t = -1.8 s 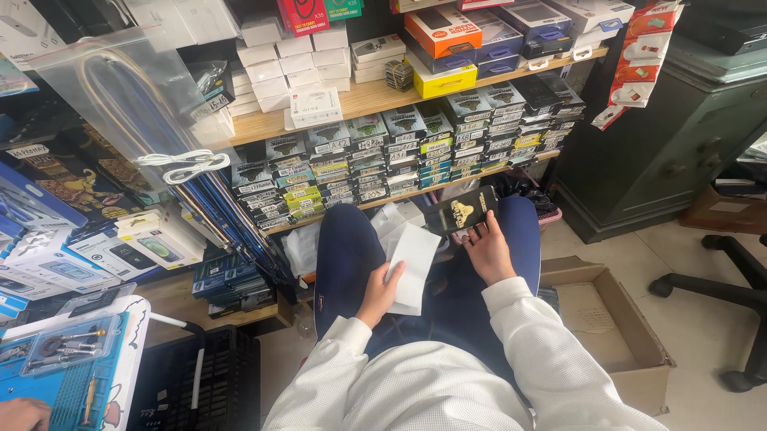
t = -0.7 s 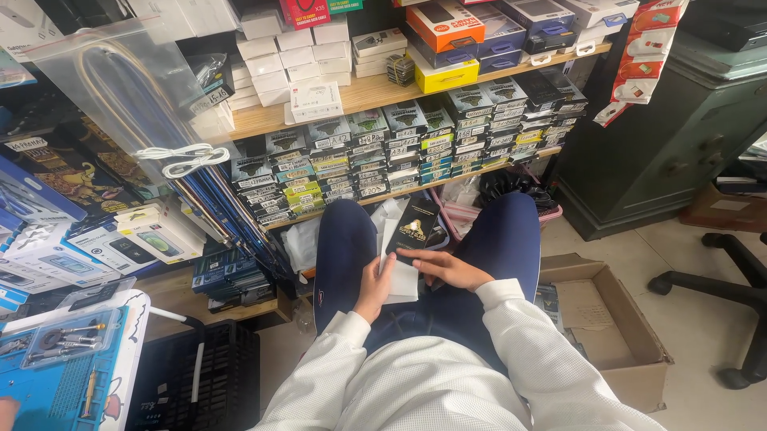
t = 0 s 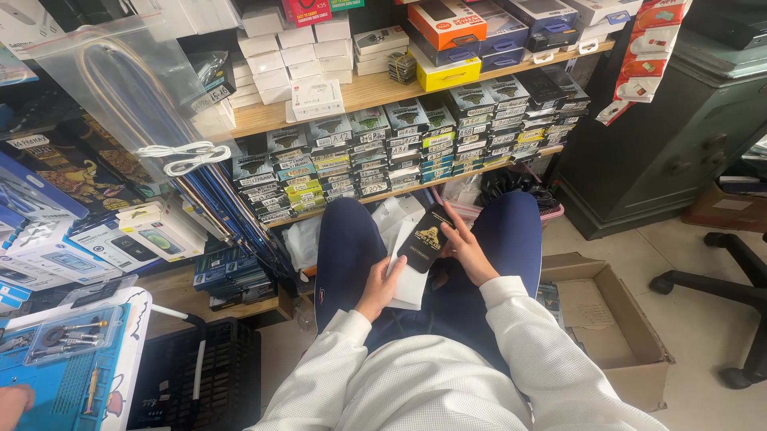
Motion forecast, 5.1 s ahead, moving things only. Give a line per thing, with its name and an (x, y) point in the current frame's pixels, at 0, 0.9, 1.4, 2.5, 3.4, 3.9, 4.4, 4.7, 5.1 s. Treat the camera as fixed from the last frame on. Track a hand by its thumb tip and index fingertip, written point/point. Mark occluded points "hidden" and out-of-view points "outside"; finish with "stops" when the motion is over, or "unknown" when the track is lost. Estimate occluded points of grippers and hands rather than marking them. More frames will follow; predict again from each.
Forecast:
black screen protector with gold logo: (428, 238) (431, 241) (428, 235) (424, 234) (423, 233) (413, 227) (413, 226) (423, 233) (413, 227)
right hand: (444, 225)/(445, 205) (439, 225)/(446, 199) (410, 268)/(398, 251) (432, 235)/(430, 214) (432, 234)/(432, 210) (415, 268)/(402, 250) (415, 262)/(402, 255) (438, 230)/(442, 205) (421, 251)/(415, 228)

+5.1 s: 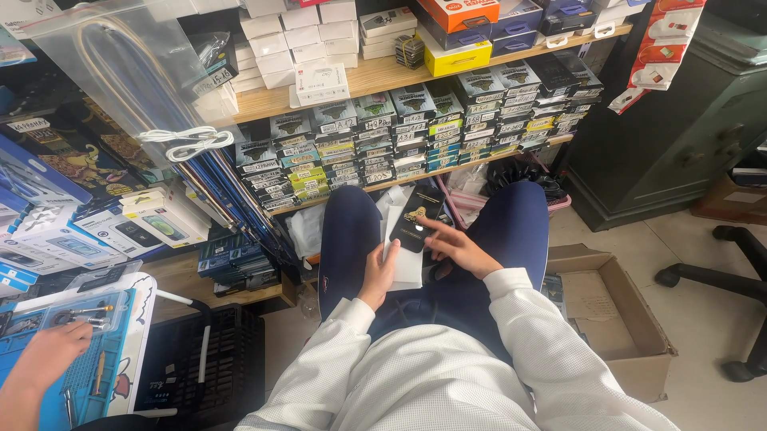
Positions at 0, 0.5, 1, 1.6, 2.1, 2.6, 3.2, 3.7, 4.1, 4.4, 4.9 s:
black screen protector with gold logo: (418, 217) (415, 214) (429, 224) (426, 221) (437, 229) (433, 224) (429, 222) (431, 228) (458, 204) (459, 198) (444, 208)
white paper sleeve: (398, 237) (396, 235) (404, 240) (402, 238) (409, 241) (406, 238) (406, 241) (408, 245) (415, 258) (417, 262) (419, 264)
stack of white paper sleeves: (406, 266) (406, 265) (411, 273) (411, 270) (415, 278) (412, 275) (412, 272) (414, 275) (411, 285) (411, 288) (412, 291)
left hand: (401, 240)/(407, 254) (399, 238)/(405, 250) (410, 243)/(413, 260) (407, 243)/(412, 258) (416, 248)/(417, 264) (410, 247)/(414, 259) (409, 244)/(412, 261) (408, 241)/(416, 247) (409, 245)/(414, 259) (414, 248)/(417, 262) (416, 248)/(419, 263)
right hand: (427, 241)/(421, 218) (420, 254)/(408, 253) (445, 217)/(452, 193) (418, 259)/(405, 242) (446, 215)/(456, 187) (415, 260)/(402, 240) (455, 213)/(463, 197) (435, 232)/(429, 223) (462, 210)/(460, 204) (465, 208)/(462, 203) (454, 210)/(447, 203)

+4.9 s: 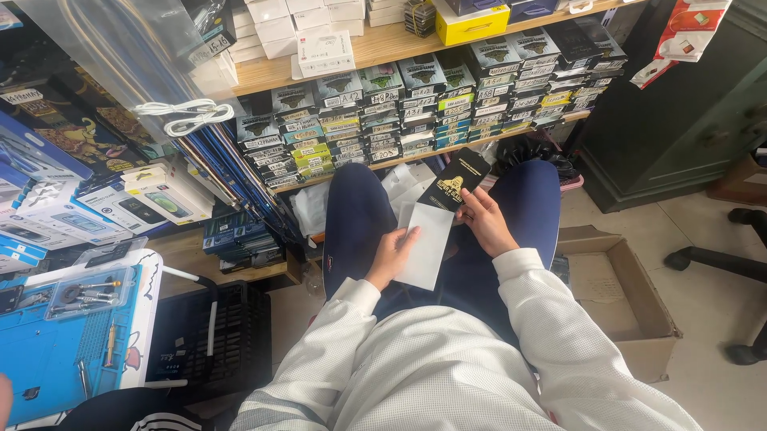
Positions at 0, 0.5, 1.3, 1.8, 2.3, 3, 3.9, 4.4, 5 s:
black screen protector with gold logo: (452, 187) (442, 199) (440, 204) (439, 204) (436, 204) (433, 205) hidden hidden hidden
white paper sleeve: (424, 244) (425, 245) (425, 247) (425, 247) (424, 246) (424, 246) (420, 245) (420, 244) (549, 179)
stack of white paper sleeves: (417, 272) (417, 274) (417, 275) (416, 275) (416, 275) (415, 274) (413, 273) (414, 272) (418, 240)
right hand: (462, 190)/(455, 182) (451, 198)/(443, 194) (461, 195)/(459, 180) (459, 199)/(452, 189) (456, 202)/(448, 195) (451, 207)/(444, 201) (442, 218)/(435, 206) (437, 220)/(433, 212) (592, 189)/(597, 180)

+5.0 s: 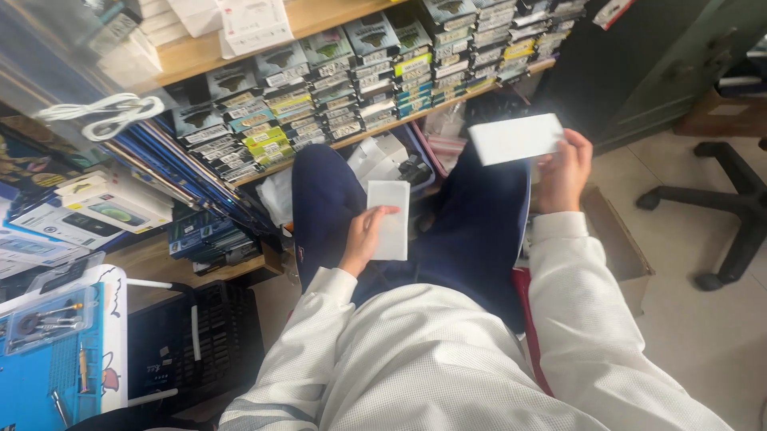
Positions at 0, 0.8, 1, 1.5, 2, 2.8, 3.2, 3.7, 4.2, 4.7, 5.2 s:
white paper sleeve: (516, 139) (546, 281) hidden hidden hidden hidden hidden hidden hidden hidden hidden
stack of white paper sleeves: (388, 220) (392, 220) (391, 220) (387, 219) (392, 219) (395, 210) (398, 211) (399, 212) (402, 214) (396, 213) (380, 207)
black screen protector with gold logo: hidden hidden hidden hidden hidden hidden hidden hidden hidden (415, 163) (444, 145)
left hand: (381, 207)/(400, 210) (386, 208)/(404, 210) (386, 207)/(403, 211) (384, 213)/(397, 207) (396, 219)/(399, 209) (398, 214)/(392, 218) (399, 214)/(392, 220) (401, 215)/(392, 222) (402, 217)/(394, 226) (395, 211)/(390, 224) (377, 202)/(380, 216)
right hand: (560, 144)/(565, 134) (565, 293)/(567, 291) (544, 291)/(544, 286) (563, 167)/(561, 159) (410, 179)/(408, 171) (420, 175)/(414, 169) (424, 177)/(415, 168) (422, 175)/(414, 174) (418, 174)/(415, 181) (422, 169)/(418, 176) (470, 146)/(461, 149)

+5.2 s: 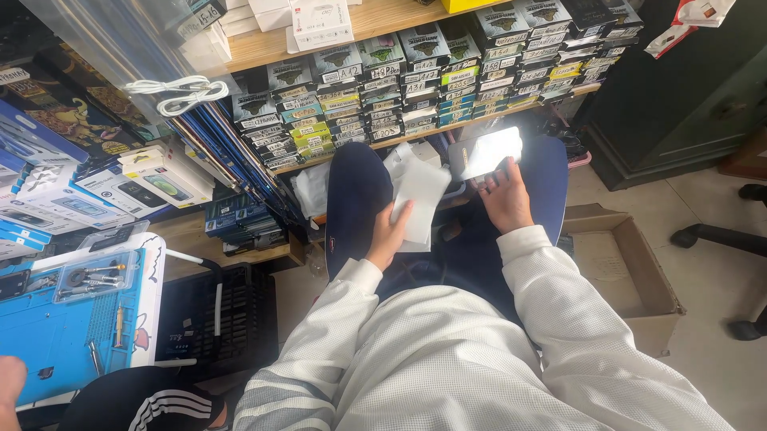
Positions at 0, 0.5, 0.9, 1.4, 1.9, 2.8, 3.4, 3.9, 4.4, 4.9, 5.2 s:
stack of white paper sleeves: (417, 206) (420, 230) (418, 229) (418, 229) (418, 230) (419, 234) (420, 234) (417, 230) (418, 231) (414, 225) (418, 230)
black screen protector with gold logo: (485, 154) (444, 183) (435, 181) (436, 179) (439, 182) (443, 186) (444, 187) (436, 178) (439, 182) (430, 175) (438, 181)
right hand: (512, 158)/(501, 160) (466, 171)/(463, 161) (443, 189)/(434, 170) (437, 193)/(426, 176) (437, 192)/(432, 165) (432, 201)/(430, 170) (449, 182)/(453, 152) (425, 220)/(414, 200) (450, 184)/(457, 154) (432, 207)/(420, 198) (456, 178)/(464, 150)

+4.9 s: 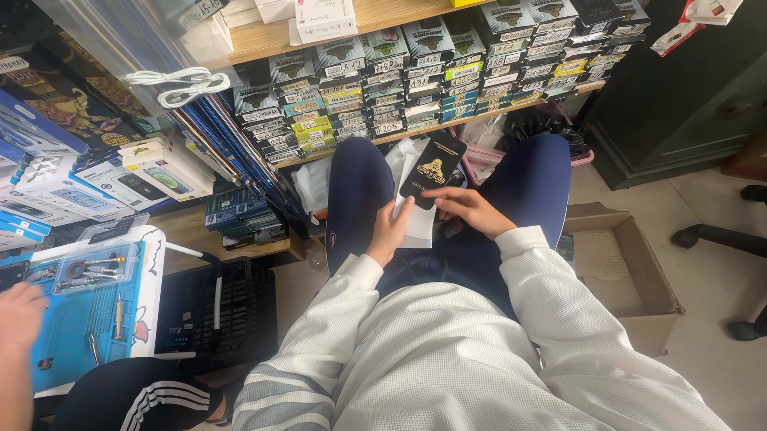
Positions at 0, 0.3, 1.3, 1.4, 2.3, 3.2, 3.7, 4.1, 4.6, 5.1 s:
black screen protector with gold logo: (433, 171) (441, 178) (437, 175) (443, 179) (446, 183) (444, 181) (437, 174) (435, 172) (435, 174) (431, 169)
right hand: (434, 203)/(422, 194) (458, 175)/(467, 147) (460, 174)/(461, 151) (461, 172)/(471, 144) (450, 180)/(452, 151) (440, 193)/(433, 170) (433, 203)/(426, 175) (437, 200)/(427, 180) (451, 181)/(459, 150) (429, 214)/(416, 207)

